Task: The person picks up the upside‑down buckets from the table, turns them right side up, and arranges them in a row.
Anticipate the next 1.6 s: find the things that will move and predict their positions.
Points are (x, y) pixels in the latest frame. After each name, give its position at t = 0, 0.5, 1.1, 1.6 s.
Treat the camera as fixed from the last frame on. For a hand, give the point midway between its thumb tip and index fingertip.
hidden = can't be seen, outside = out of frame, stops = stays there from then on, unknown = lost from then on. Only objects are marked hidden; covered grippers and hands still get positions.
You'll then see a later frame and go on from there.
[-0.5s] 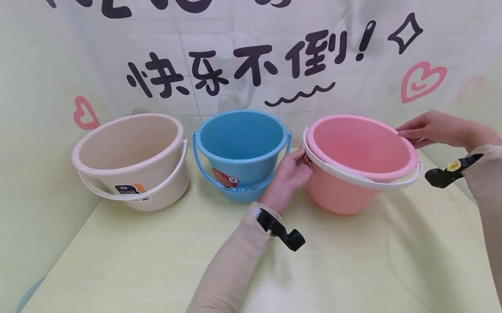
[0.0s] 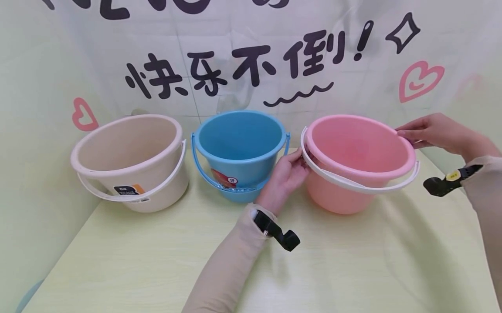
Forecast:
left hand: (299, 144) (298, 152) (296, 160) (296, 169)
right hand: (389, 133) (387, 135) (388, 135) (399, 138)

